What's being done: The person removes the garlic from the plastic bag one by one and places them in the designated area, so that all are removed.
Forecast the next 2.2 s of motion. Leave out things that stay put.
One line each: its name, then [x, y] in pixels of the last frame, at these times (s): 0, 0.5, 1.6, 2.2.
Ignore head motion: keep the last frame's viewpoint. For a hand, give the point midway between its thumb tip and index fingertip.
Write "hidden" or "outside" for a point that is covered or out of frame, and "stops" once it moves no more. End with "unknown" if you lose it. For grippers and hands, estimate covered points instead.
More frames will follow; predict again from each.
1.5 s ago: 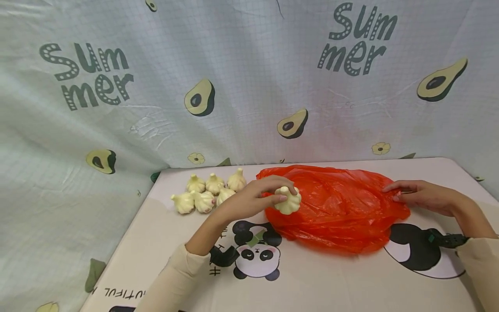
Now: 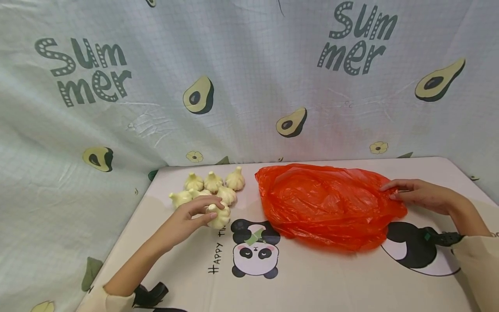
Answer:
white garlic bulb: [218, 216] [191, 216] [171, 220] hidden
left hand: [217, 211] [190, 208] [168, 213] unknown

